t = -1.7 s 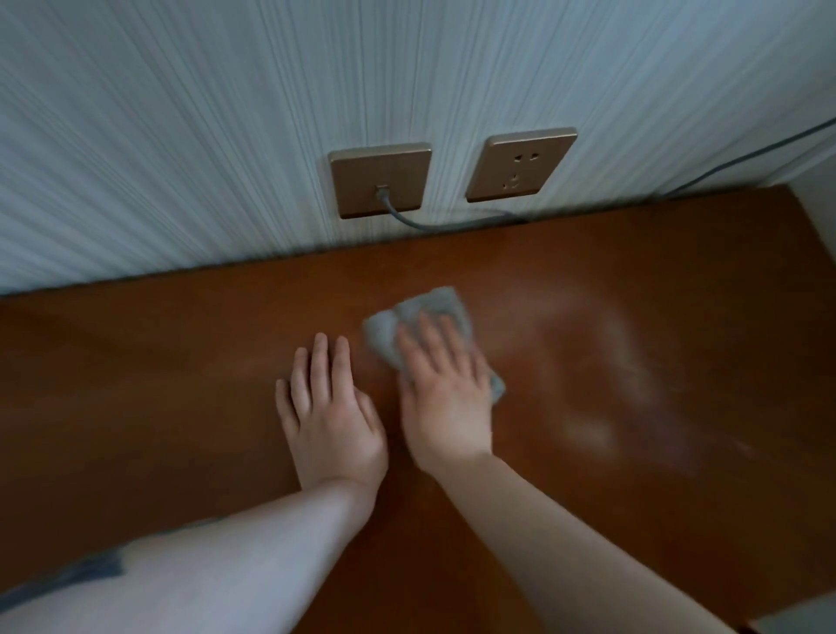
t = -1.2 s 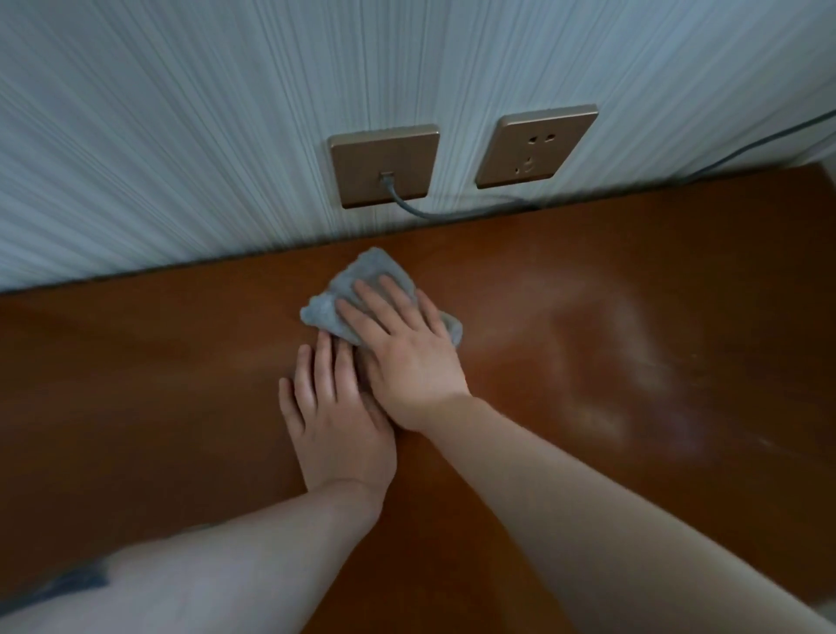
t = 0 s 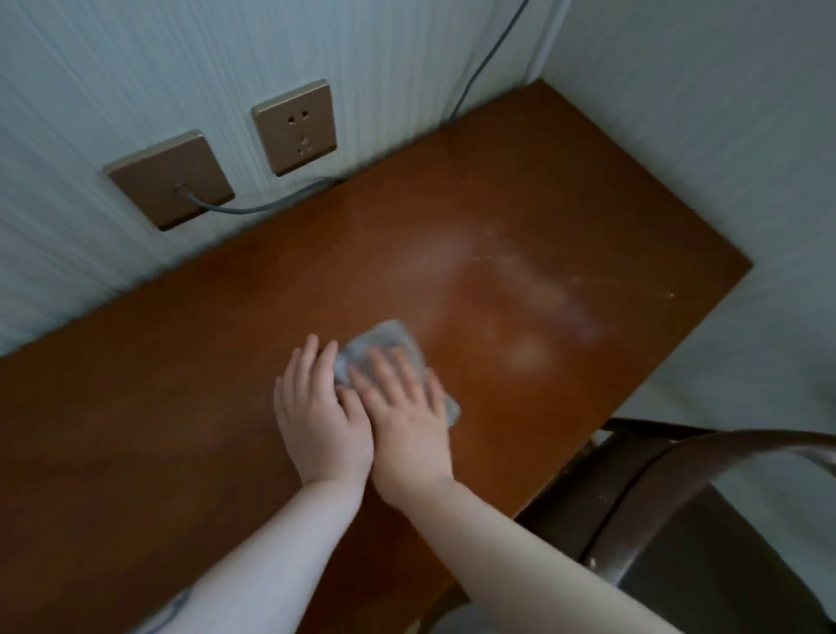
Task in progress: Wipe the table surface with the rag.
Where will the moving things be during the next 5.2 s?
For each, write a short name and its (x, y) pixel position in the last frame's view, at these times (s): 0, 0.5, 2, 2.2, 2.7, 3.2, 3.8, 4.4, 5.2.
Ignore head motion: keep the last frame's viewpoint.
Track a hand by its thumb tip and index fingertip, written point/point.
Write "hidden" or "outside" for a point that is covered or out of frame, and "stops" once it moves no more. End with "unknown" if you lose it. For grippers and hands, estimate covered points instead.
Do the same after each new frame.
small gray rag: (388, 366) (416, 397) (575, 356) (530, 351) (554, 333) (638, 308) (571, 315) (582, 297) (509, 270)
left hand: (327, 388)/(327, 349) (349, 388)/(342, 351) (470, 364)/(462, 325) (485, 341)/(468, 308) (491, 339)/(458, 311) (485, 341)/(457, 313) (487, 340)/(454, 314) (485, 338)/(459, 312) (440, 338)/(419, 310)
right hand: (364, 406)/(357, 358) (402, 443)/(382, 401) (547, 374)/(562, 335) (507, 397)/(493, 349) (553, 369)/(536, 332) (621, 335)/(627, 298) (563, 347)/(553, 308) (573, 329)/(566, 293) (508, 303)/(497, 268)

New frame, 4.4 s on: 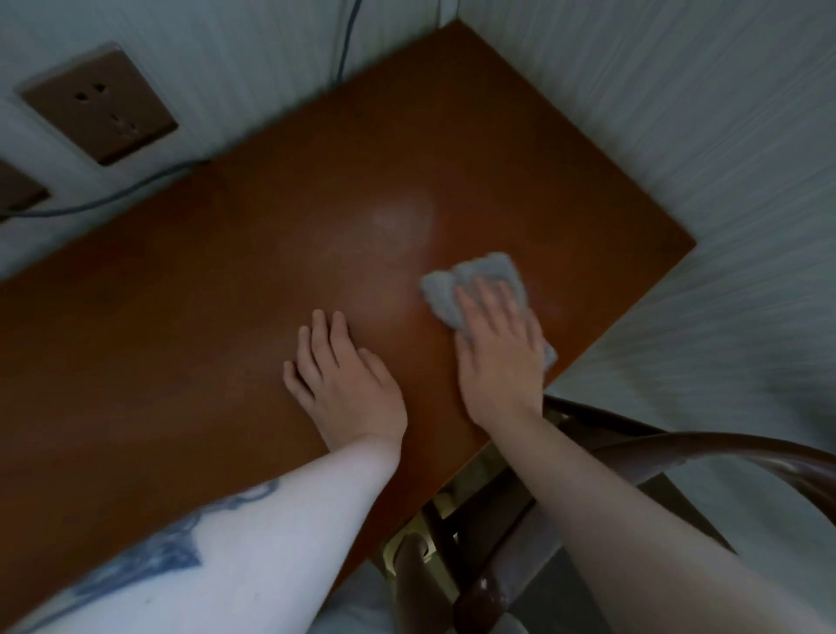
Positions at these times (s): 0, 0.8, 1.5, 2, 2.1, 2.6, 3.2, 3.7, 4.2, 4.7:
small gray rag: (481, 295) (400, 266) (401, 369) (470, 322) (527, 293) (583, 300) (399, 337) (344, 299) (384, 228) (493, 293)
left hand: (358, 350)/(338, 317) (308, 351)/(292, 317) (356, 362)/(352, 324) (421, 352)/(408, 309) (422, 350)/(408, 310) (418, 349)/(407, 309) (310, 320)/(287, 279) (276, 319)/(250, 284) (273, 320)/(252, 282) (287, 325)/(279, 278)
right hand: (468, 333)/(466, 290) (397, 305)/(387, 263) (382, 435)/(367, 381) (453, 367)/(437, 325) (515, 329)/(512, 286) (556, 322)/(582, 285) (382, 384)/(364, 340) (344, 349)/(318, 312) (384, 263)/(371, 225) (468, 322)/(482, 278)

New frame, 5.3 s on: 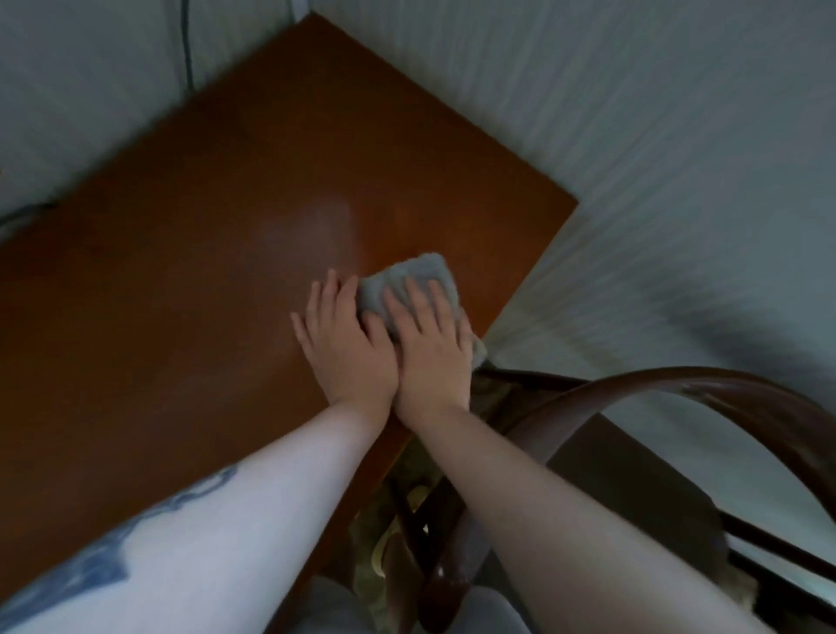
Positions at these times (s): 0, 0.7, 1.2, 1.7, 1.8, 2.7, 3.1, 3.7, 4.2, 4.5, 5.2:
small gray rag: (415, 295) (503, 245) (522, 241) (406, 273) (366, 259) (442, 168) (388, 225) (383, 355) (216, 460) (212, 376) (85, 451)
left hand: (357, 310)/(348, 274) (392, 281)/(366, 243) (392, 282)/(365, 248) (346, 279)/(326, 245) (330, 280)/(310, 250) (362, 277)/(328, 250) (355, 278)/(327, 245) (114, 524)/(59, 497) (107, 542)/(56, 513) (105, 541)/(65, 506) (19, 527)/outside
right hand: (390, 331)/(388, 284) (477, 271)/(489, 234) (493, 265)/(507, 232) (391, 320)/(377, 275) (361, 306)/(328, 270) (435, 198)/(423, 163) (374, 256)/(360, 227) (366, 400)/(359, 349) (218, 510)/(184, 466) (204, 419)/(182, 374) (83, 495)/(54, 459)

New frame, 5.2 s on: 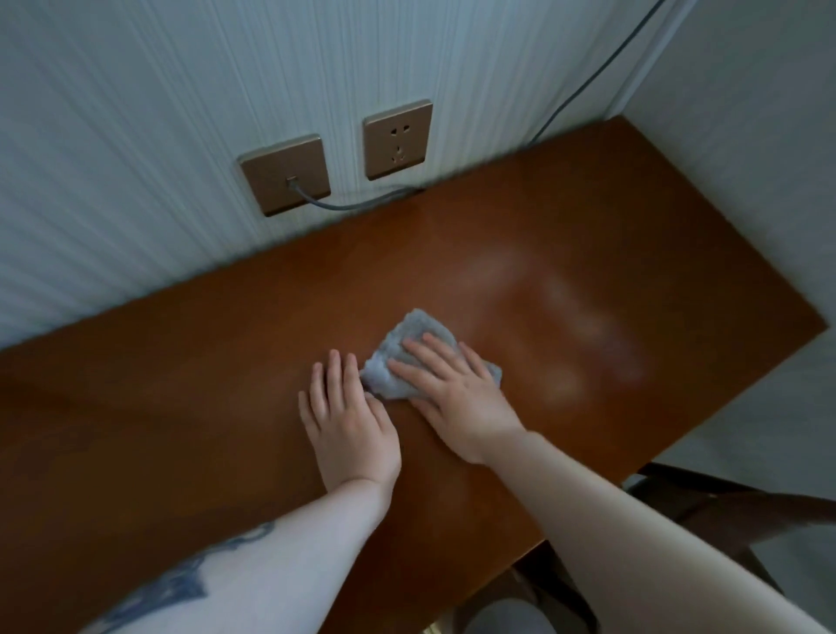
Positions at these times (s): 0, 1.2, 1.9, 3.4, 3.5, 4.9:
small gray rag: (419, 359) (419, 291) (470, 197) (504, 352) (596, 341) (689, 331)
left hand: (360, 392)/(346, 358) (369, 312)/(345, 286) (371, 313)/(343, 296) (459, 373)/(439, 339) (455, 372)/(438, 339) (592, 344)/(583, 307)
right hand: (412, 389)/(393, 356) (415, 326)/(391, 295) (457, 217)/(458, 188) (494, 385)/(475, 349) (579, 365)/(581, 328) (666, 364)/(674, 323)

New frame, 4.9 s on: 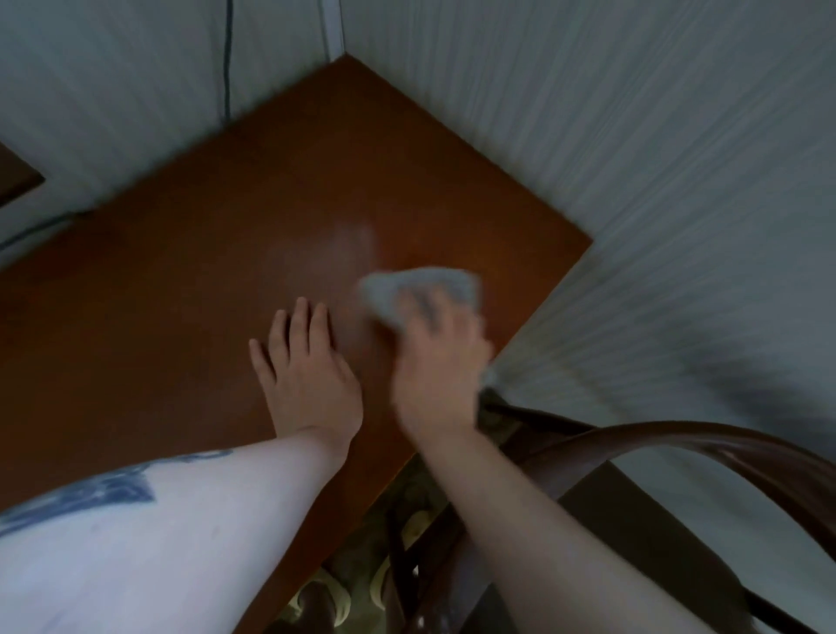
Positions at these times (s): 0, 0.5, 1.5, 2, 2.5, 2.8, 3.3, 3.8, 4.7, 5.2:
small gray rag: (425, 302) (374, 303) (499, 243) (547, 242) (506, 235) (496, 255) (371, 232) (229, 242) (195, 213) (259, 141)
left hand: (330, 348)/(316, 305) (327, 351)/(316, 315) (327, 354)/(315, 308) (330, 346)/(316, 309) (332, 347)/(315, 312) (330, 346)/(316, 303) (201, 300)/(180, 259) (195, 294)/(158, 280) (196, 298)/(166, 291) (194, 298)/(158, 286)
right hand: (411, 346)/(405, 298) (356, 339)/(335, 296) (482, 266)/(480, 229) (534, 257)/(540, 230) (495, 255)/(498, 219) (483, 266)/(483, 237) (363, 254)/(351, 224) (239, 265)/(212, 252) (222, 237)/(177, 234) (263, 162)/(233, 142)

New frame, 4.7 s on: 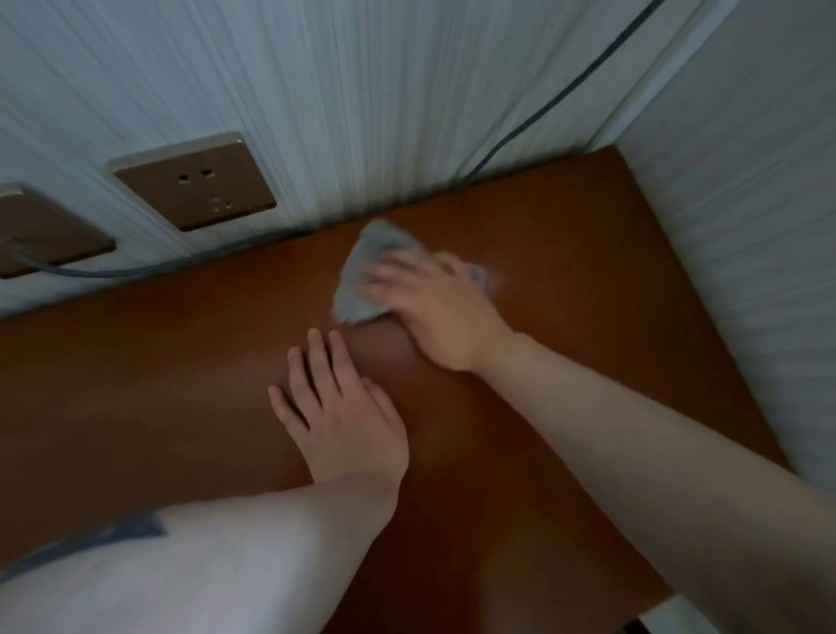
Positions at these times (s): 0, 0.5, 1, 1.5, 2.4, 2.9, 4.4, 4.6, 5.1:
small gray rag: (389, 273) (485, 221) (617, 263) (557, 275) (595, 181) (645, 244) (789, 497) (790, 523) (740, 529)
left hand: (361, 381)/(330, 347) (359, 382)/(326, 341) (360, 382)/(330, 341) (456, 333)/(448, 269) (503, 242)/(496, 200) (505, 245)/(503, 201) (632, 543)/(641, 493) (628, 544)/(636, 492) (623, 544)/(632, 491)
right hand: (403, 309)/(363, 288) (479, 245)/(457, 208) (594, 264)/(606, 227) (531, 294)/(533, 263) (575, 201)/(571, 169) (628, 247)/(657, 217) (766, 486)/(796, 459) (781, 506)/(807, 489) (736, 537)/(788, 523)

